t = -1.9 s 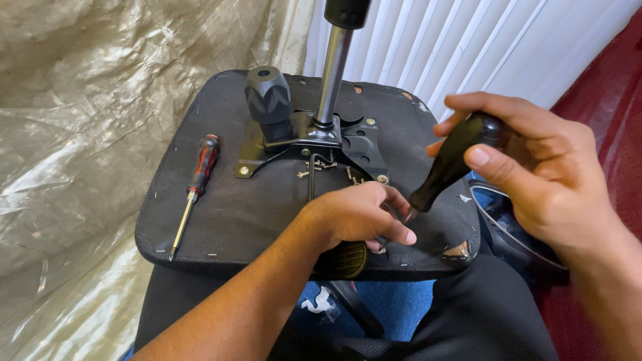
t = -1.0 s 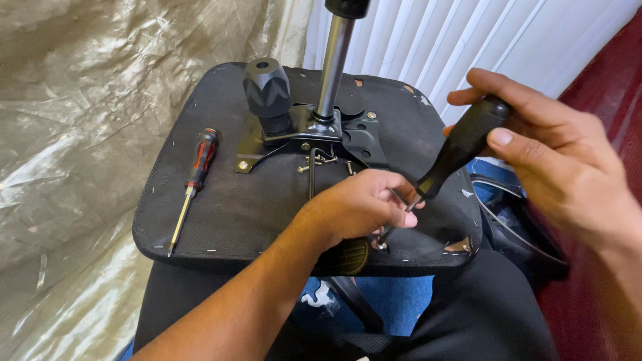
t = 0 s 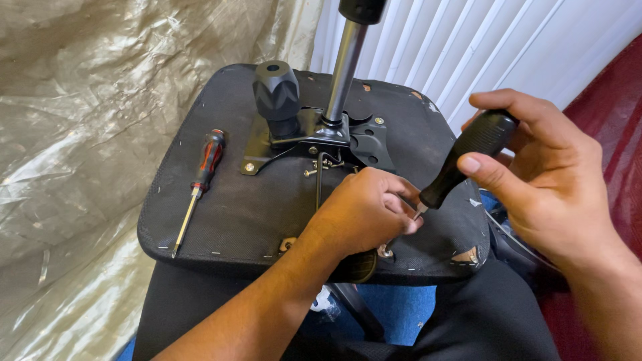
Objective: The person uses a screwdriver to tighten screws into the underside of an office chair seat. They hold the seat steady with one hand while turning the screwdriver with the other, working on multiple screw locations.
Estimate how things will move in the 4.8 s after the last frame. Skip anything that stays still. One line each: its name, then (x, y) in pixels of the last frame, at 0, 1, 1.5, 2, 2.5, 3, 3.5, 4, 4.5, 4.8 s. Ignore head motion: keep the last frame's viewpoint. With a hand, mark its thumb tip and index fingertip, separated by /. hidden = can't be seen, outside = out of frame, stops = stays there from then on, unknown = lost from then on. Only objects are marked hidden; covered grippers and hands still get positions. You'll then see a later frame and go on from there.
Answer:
black-handled screwdriver: (449, 178) (452, 174) (493, 164) (496, 176) (509, 177) (521, 186) (514, 190) (502, 195) (501, 190) (495, 184)
left hand: (417, 227)/(422, 210) (412, 231)/(415, 215) (409, 241)/(386, 178) (366, 197)/(361, 182) (367, 190)/(364, 177) (369, 187)/(364, 170) (371, 186)/(366, 167) (364, 180)/(364, 167) (377, 168)/(374, 160) (341, 154)/(338, 157)
right hand: (459, 158)/(471, 96) (461, 164)/(467, 103) (505, 155)/(518, 86) (501, 169)/(505, 106) (507, 171)/(513, 117) (527, 176)/(530, 123) (521, 184)/(518, 130) (502, 185)/(498, 129) (502, 176)/(493, 118) (500, 167)/(501, 105)

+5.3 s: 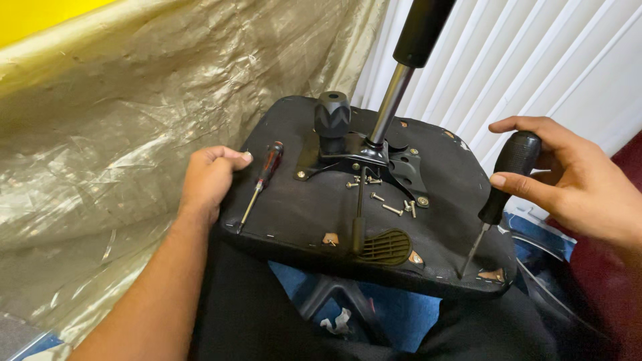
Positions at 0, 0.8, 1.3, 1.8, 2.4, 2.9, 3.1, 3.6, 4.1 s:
black-handled screwdriver: (498, 201) (497, 194) (513, 193) (539, 172) (569, 134) (463, 189) (456, 206) (481, 175) (475, 176)
silver screw: (330, 175) (267, 187) (277, 205) (282, 230) hidden hidden hidden (397, 243) (401, 245)
left hand: (246, 159)/(246, 161) (263, 189)/(258, 190) (274, 206)/(266, 210) (278, 237)/(271, 243) (339, 217)/(339, 223) (391, 237)/(378, 242) (390, 235)/(380, 240) (396, 236)/(400, 233) (394, 240)/(404, 236)
right hand: (495, 183)/(493, 133) (497, 168)/(504, 124) (511, 172)/(518, 123) (540, 157)/(564, 103) (598, 124)/outside (478, 186)/(484, 121) (482, 182)/(480, 119) (506, 159)/(514, 91) (496, 158)/(506, 88)

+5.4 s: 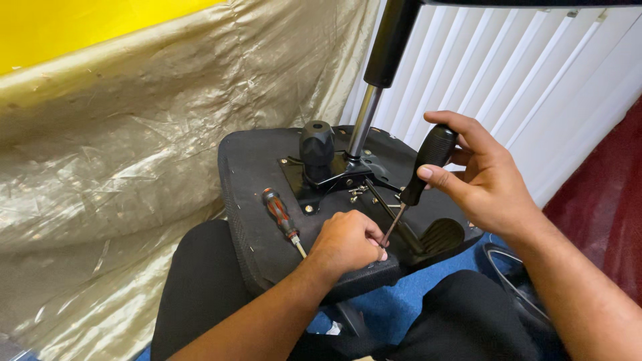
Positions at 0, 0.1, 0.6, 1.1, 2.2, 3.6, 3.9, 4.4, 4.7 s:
left hand: (384, 257)/(383, 243) (385, 257)/(381, 244) (386, 258)/(379, 243) (386, 260)/(379, 243) (357, 213)/(364, 208) (381, 255)/(389, 236) (379, 254)/(388, 236) (378, 254)/(386, 236) (375, 249)/(385, 234)
right hand: (421, 174)/(428, 117) (420, 172)/(427, 119) (427, 164)/(425, 113) (421, 164)/(430, 116) (426, 171)/(435, 123) (432, 161)/(426, 122) (429, 158)/(422, 131) (435, 155)/(424, 131) (427, 160)/(422, 132)

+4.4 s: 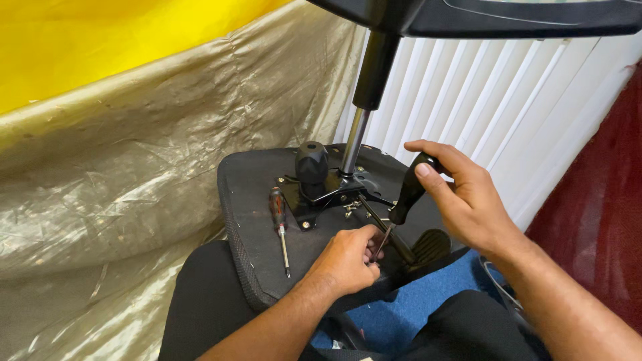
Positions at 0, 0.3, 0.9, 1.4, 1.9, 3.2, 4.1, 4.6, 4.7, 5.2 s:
left hand: (373, 264)/(380, 246) (370, 260)/(380, 245) (373, 262)/(383, 246) (370, 256)/(382, 247) (374, 264)/(375, 260) (379, 267)/(374, 260) (378, 267)/(374, 259) (388, 267)/(380, 259) (391, 266)/(382, 258) (392, 259)/(386, 252)
right hand: (420, 170)/(409, 148) (412, 174)/(407, 149) (401, 172)/(406, 150) (416, 168)/(419, 147) (413, 178)/(413, 146) (421, 176)/(413, 144) (424, 179)/(420, 143) (420, 178)/(424, 136) (412, 182)/(420, 143) (421, 177)/(422, 143)

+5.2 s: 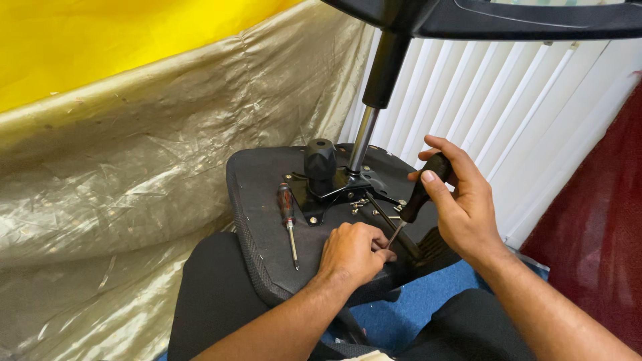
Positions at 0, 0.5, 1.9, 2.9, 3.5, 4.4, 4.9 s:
right hand: (425, 175)/(427, 141) (427, 180)/(433, 141) (414, 181)/(434, 155) (412, 180)/(425, 147) (413, 180)/(433, 155) (423, 178)/(429, 147) (422, 180)/(426, 145)

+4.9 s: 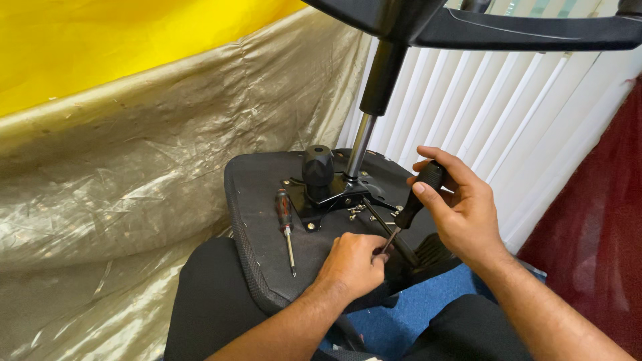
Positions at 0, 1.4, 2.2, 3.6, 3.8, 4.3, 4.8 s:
right hand: (416, 187)/(420, 152) (428, 177)/(416, 143) (427, 181)/(426, 147) (412, 186)/(428, 155) (410, 189)/(432, 158) (416, 191)/(414, 156) (419, 183)/(408, 152)

